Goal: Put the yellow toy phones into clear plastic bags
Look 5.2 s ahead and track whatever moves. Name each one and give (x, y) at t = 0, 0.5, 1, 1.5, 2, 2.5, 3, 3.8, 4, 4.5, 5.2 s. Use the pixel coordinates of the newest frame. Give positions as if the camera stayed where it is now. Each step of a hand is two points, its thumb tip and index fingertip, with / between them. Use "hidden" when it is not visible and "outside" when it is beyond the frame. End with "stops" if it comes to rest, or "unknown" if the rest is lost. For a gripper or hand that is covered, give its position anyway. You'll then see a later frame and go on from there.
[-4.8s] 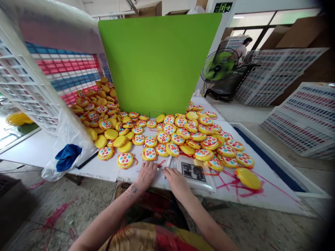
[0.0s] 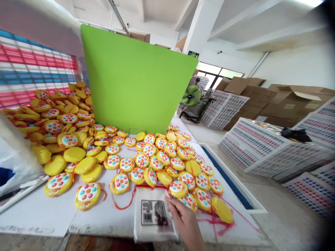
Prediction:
yellow toy phone: (120, 183) (120, 183) (120, 183) (126, 187) (178, 201) (172, 202) (165, 205) (159, 196) (151, 182) (142, 199) (140, 205)
stack of clear plastic bags: (154, 214) (153, 216) (152, 220) (150, 217) (135, 233) stops
right hand: (170, 205)/(165, 201) (166, 207)/(162, 204) (164, 211)/(161, 207) (152, 211)/(150, 196) (179, 203)/(180, 195) (175, 202)/(176, 192) (170, 203)/(170, 195) (161, 198)/(159, 182) (152, 186)/(155, 172) (154, 182)/(151, 190) (151, 192)/(150, 181)

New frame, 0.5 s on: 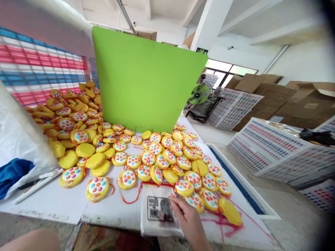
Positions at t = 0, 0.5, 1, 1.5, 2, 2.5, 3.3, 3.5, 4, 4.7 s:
yellow toy phone: (127, 179) (127, 179) (133, 183) (184, 199) (178, 199) (172, 202) (165, 192) (157, 179) (148, 195) (147, 200)
stack of clear plastic bags: (160, 211) (159, 214) (158, 211) (144, 224) stops
right hand: (173, 204)/(168, 201) (171, 208)/(167, 204) (159, 207)/(156, 192) (185, 201)/(186, 193) (181, 200)/(182, 191) (176, 200)/(176, 193) (167, 195)/(165, 179) (159, 183)/(161, 170) (160, 179)/(158, 187) (157, 189)/(156, 178)

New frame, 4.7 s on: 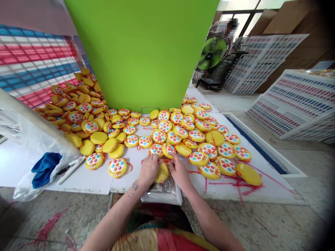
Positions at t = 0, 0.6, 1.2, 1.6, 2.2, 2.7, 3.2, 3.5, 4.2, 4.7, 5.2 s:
yellow toy phone: (162, 173) (159, 187) (160, 181) (160, 181) (163, 186) (165, 182) (163, 183) (164, 183) (164, 183) (164, 182) (164, 179)
left hand: (160, 161)/(159, 162) (159, 164)/(159, 166) (150, 163)/(151, 165) (150, 164)/(151, 166) (156, 166)/(161, 162) (154, 164)/(158, 162) (154, 166)/(158, 164) (153, 164)/(155, 163) (151, 163)/(153, 166) (149, 164)/(152, 166) (148, 163)/(147, 156)
right hand: (170, 162)/(169, 153) (168, 162)/(168, 154) (165, 160)/(162, 155) (158, 162)/(157, 167) (157, 161)/(150, 155) (176, 159)/(176, 154) (163, 158)/(159, 153) (218, 184)/(218, 182) (163, 164)/(159, 157) (173, 161)/(172, 158) (172, 161)/(171, 163)

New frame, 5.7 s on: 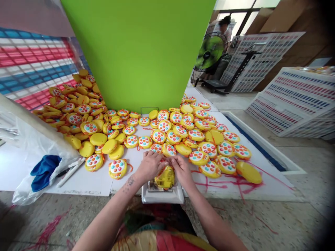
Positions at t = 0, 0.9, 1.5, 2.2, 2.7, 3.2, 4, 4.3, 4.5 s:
yellow toy phone: (164, 177) (163, 178) (164, 178) (170, 171) (245, 129) hidden hidden hidden hidden
yellow toy phone: (169, 150) (169, 150) (169, 150) (169, 150) (168, 151) (177, 151) (166, 156) (162, 169) (161, 166)
clear plastic bag: (163, 178) (163, 176) (163, 178) (169, 171) (245, 129) hidden hidden hidden hidden
left hand: (167, 163)/(163, 162) (157, 162)/(157, 165) (153, 165)/(155, 164) (156, 167)/(152, 162) (164, 173)/(160, 168) (159, 167)/(158, 164) (163, 169)/(163, 169) (162, 167)/(161, 165) (161, 165)/(161, 165)
right hand: (172, 159)/(169, 161) (173, 160)/(170, 160) (177, 166)/(173, 165) (183, 158)/(181, 151) (166, 158)/(167, 146) (181, 153)/(180, 145) (168, 153)/(166, 145) (158, 155)/(154, 155) (171, 152)/(167, 151)

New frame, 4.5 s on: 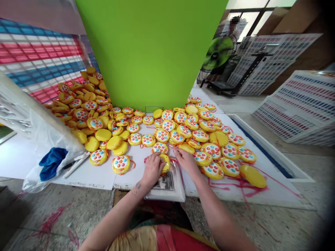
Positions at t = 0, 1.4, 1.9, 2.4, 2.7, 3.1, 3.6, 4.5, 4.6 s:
yellow toy phone: (164, 164) (169, 180) (166, 177) (165, 176) (166, 177) (167, 177) hidden hidden hidden
left hand: (164, 163)/(163, 163) (160, 162)/(165, 160) (157, 161)/(157, 161) (158, 162)/(158, 163) (157, 163)/(158, 162) (157, 164)/(151, 169) (161, 168)/(162, 164) (162, 167)/(164, 166) (162, 166)/(164, 167)
right hand: (174, 151)/(170, 150) (179, 152)/(179, 145) (214, 203)/(209, 198) unknown

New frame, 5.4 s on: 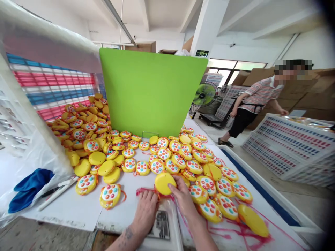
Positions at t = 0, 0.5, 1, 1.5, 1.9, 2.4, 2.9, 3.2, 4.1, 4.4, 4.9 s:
yellow toy phone: (165, 183) (155, 192) (157, 201) (156, 221) (155, 216) (158, 218) (157, 213) (158, 211) (161, 211) (160, 210) (233, 148)
clear plastic bag: (162, 223) (158, 218) (158, 219) (158, 223) (157, 215) (159, 220) (158, 213) (159, 211) (161, 212) (160, 211) (234, 148)
left hand: (155, 202)/(159, 200) (154, 199)/(157, 200) (155, 195)/(157, 197) (158, 193)/(157, 194) (149, 191)/(148, 190) (154, 195)/(159, 193) (150, 192)/(151, 191) (153, 192)/(153, 193) (150, 195)/(149, 197) (147, 191)/(144, 200) (156, 197)/(155, 201)
right hand: (169, 185)/(169, 179) (157, 189)/(153, 183) (167, 187)/(163, 183) (166, 186)/(162, 177) (167, 186)/(164, 178) (156, 190)/(149, 179) (217, 188)/(220, 185) (211, 236)/(206, 232) (175, 196)/(174, 196) unknown

